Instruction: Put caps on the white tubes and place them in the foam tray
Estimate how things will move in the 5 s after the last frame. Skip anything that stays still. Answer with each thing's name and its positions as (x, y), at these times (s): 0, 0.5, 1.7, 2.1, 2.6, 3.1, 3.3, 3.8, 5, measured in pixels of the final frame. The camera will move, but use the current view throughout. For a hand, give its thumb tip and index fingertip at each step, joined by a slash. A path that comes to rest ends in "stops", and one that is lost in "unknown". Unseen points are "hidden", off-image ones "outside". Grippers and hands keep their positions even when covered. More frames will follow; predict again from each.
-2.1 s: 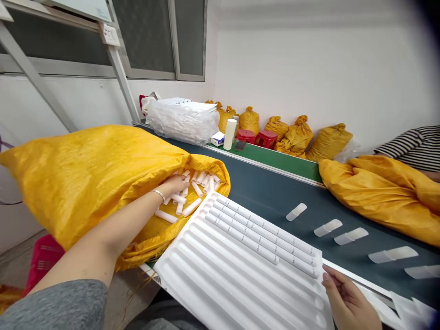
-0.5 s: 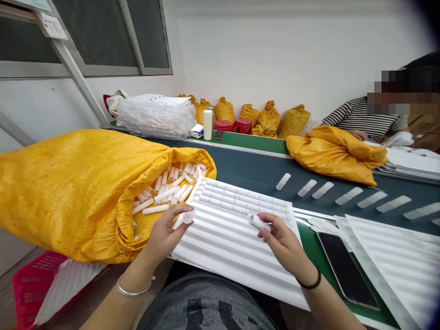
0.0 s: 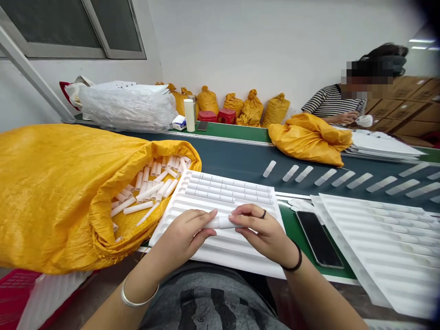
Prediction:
white tube: (230, 222) (233, 212) (231, 201) (225, 199) (215, 196) (262, 165) (259, 170) stops
translucent white cap: hidden hidden (214, 184) (202, 185) (200, 191) (254, 166) (263, 163) stops
white tube: (227, 199) (227, 199) (227, 199) (227, 199) (227, 199) (227, 199) (227, 199) (227, 198) (198, 203)
translucent white cap: hidden hidden hidden hidden hidden hidden hidden (184, 177) (165, 203)
left hand: (210, 232)/(220, 210) (206, 224)/(210, 212) (203, 223)/(215, 210) (202, 221)/(208, 209) (207, 227)/(213, 214) (151, 204)/(149, 198) (139, 211)/(141, 203) (183, 199)/(184, 192) (194, 218)/(199, 205)
right hand: (242, 228)/(230, 220) (240, 218)/(236, 207) (238, 205)/(231, 217) (236, 218)/(231, 208) (232, 218)/(228, 218) (253, 174)/(253, 172) (258, 172)/(261, 172) (233, 202)/(231, 200) (224, 209)/(219, 202)

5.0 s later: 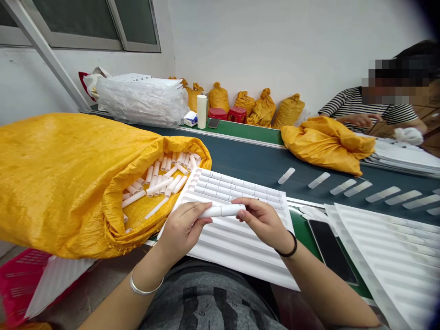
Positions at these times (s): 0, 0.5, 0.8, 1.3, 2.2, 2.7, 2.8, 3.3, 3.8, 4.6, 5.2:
white tube: (233, 210) (249, 171) (261, 170) (273, 168) stops
translucent white cap: hidden (236, 165) (266, 163) (298, 166) stops
white tube: (223, 196) (223, 196) (223, 196) (224, 196) (218, 202) (214, 208) (211, 207) (254, 171) (268, 171) stops
translucent white cap: hidden hidden (165, 200) (180, 179) hidden hidden hidden (258, 163) (274, 163) stops
white tube: (210, 192) (210, 192) (210, 192) (210, 192) (210, 192) (210, 192) (210, 192) (210, 192) (210, 193) (204, 198) (202, 191)
translucent white cap: hidden hidden hidden hidden hidden hidden hidden hidden (168, 182) (172, 199) (187, 198)
left hand: (207, 218)/(213, 205) (175, 201)/(169, 186) (160, 206)/(161, 209) (180, 200)/(183, 192) (192, 214)/(195, 202) (198, 220)/(203, 208) (200, 220)/(205, 210) (137, 200)/(134, 196) (175, 199)/(176, 192) (196, 212)/(199, 205) (201, 215)/(206, 210)
right hand: (239, 211)/(232, 203) (246, 177)/(247, 172) (259, 171)/(262, 170) (227, 201)/(226, 197) (228, 207)/(222, 197) (224, 211)/(218, 207) (218, 216)/(213, 209) (255, 174)/(257, 174) (215, 197)/(214, 194) (224, 207)/(214, 198) (223, 214)/(214, 202)

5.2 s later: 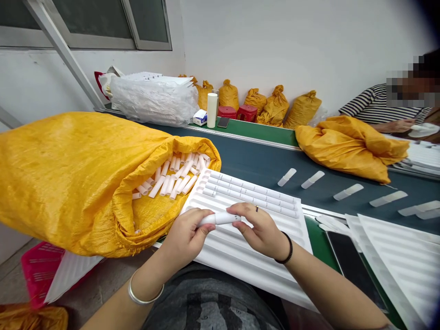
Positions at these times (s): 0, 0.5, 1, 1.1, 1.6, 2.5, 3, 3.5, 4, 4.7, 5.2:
white tube: (228, 218) (270, 169) (324, 189) stops
translucent white cap: (207, 220) (262, 169) (333, 182) stops
white tube: (209, 192) (209, 192) (209, 192) (209, 192) (216, 206) (234, 220) (266, 182) (306, 181) stops
translucent white cap: hidden hidden (177, 183) (189, 186) hidden hidden (259, 178) (315, 174) stops
white tube: hidden hidden hidden hidden hidden (287, 211) (287, 211) (287, 211) (291, 212) (273, 230) (270, 240)
translucent white cap: hidden hidden hidden hidden hidden hidden hidden (166, 185) (215, 203) (243, 232) (253, 263)
left hand: (213, 223)/(217, 217) (167, 185)/(164, 177) (174, 189)/(173, 184) (181, 194)/(184, 187) (186, 203)/(177, 189) (210, 226)/(216, 212) (179, 192)/(178, 179) (168, 191)/(167, 184) (209, 212)/(212, 201) (225, 223)/(215, 215) (228, 235)/(235, 218)
right hand: (236, 223)/(228, 210) (260, 176)/(261, 172) (241, 181)/(239, 185) (220, 190)/(218, 191) (221, 204)/(217, 199) (236, 219)/(229, 210) (253, 184)/(253, 180) (281, 187)/(280, 188) (293, 214)/(290, 210) (261, 230)/(258, 215) (261, 229)/(254, 215)

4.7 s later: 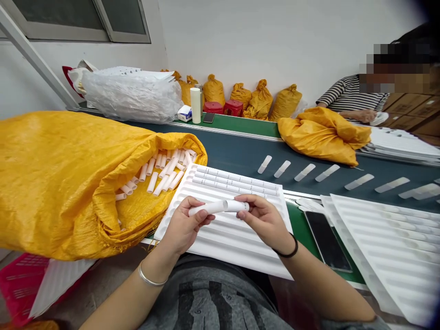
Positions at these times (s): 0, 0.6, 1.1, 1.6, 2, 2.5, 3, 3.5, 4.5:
white tube: (238, 206) (231, 214) (225, 216) (259, 162) (257, 164) (283, 166) stops
translucent white cap: (208, 208) hidden hidden (250, 163) (262, 157) (292, 160) stops
white tube: (258, 195) (258, 195) (258, 195) (258, 195) (258, 195) (262, 188) (226, 204) (226, 204) (225, 197)
translucent white cap: hidden hidden hidden hidden (130, 190) (176, 187) (197, 196) (190, 192) (202, 188)
left hand: (207, 211)/(199, 206) (210, 222)/(216, 206) (208, 225)/(218, 208) unknown
right hand: (240, 214)/(237, 201) (240, 213)/(234, 201) (230, 214)/(223, 213) (248, 171)/(248, 169) (257, 170)/(262, 171) (261, 195)/(259, 188) (235, 210)/(225, 200) stops

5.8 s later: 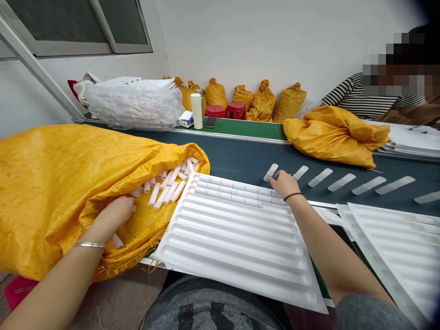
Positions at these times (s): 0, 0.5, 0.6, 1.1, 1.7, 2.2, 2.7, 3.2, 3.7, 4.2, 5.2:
white tube: (267, 176) (271, 189) stops
translucent white cap: (274, 168) (278, 177) stops
white tube: (252, 203) (250, 203) (240, 218) (239, 225) (223, 244) (220, 230) (252, 208) (288, 184) stops
translucent white cap: hidden hidden hidden hidden hidden (183, 263) (258, 206) (297, 176) stops
white tube: (238, 199) (238, 199) (238, 199) (238, 199) (238, 199) (238, 199) (238, 199) (241, 198) (232, 227) (220, 237) (214, 241)
translucent white cap: hidden hidden hidden hidden hidden hidden hidden (168, 234) (186, 252) hidden (199, 244)
left hand: (145, 201)/(138, 208) (192, 219)/(189, 208) (194, 219)/(189, 208) (197, 227)/(195, 219) (209, 244)/(214, 228) (207, 243)/(205, 221) (155, 197)/(148, 190) (194, 217)/(191, 203) (206, 231)/(205, 219) (204, 237)/(208, 221) (212, 239)/(219, 223)
right hand: (267, 180)/(270, 181) (252, 209)/(250, 204) (244, 218)/(240, 213) (249, 222)/(238, 213) (239, 235)/(232, 222) (231, 220)/(228, 215) unknown

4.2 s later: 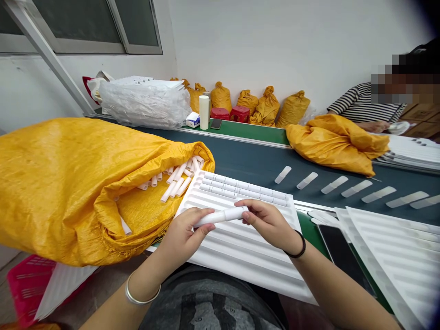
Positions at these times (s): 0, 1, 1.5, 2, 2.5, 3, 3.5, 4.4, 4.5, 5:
white tube: (236, 214) (233, 212) (264, 173) (293, 178) stops
translucent white cap: (210, 218) (222, 214) (269, 167) (279, 167) stops
white tube: (229, 194) (229, 194) (229, 194) (229, 194) (238, 196) (250, 224) (245, 221) (244, 222) (243, 219) (238, 205)
translucent white cap: hidden hidden hidden hidden (174, 197) (190, 201) (220, 221) (226, 223) (222, 221) (224, 204)
left hand: (212, 225)/(215, 212) (218, 230)/(225, 215) unknown
right hand: (243, 213)/(235, 207) (233, 230)/(227, 220) (262, 174)/(264, 174) (243, 191)/(239, 193) (240, 199)/(239, 195) (256, 229)/(249, 218) (254, 228)/(248, 215) (250, 218)/(243, 220) (248, 223)/(241, 212) (246, 206)/(245, 201)

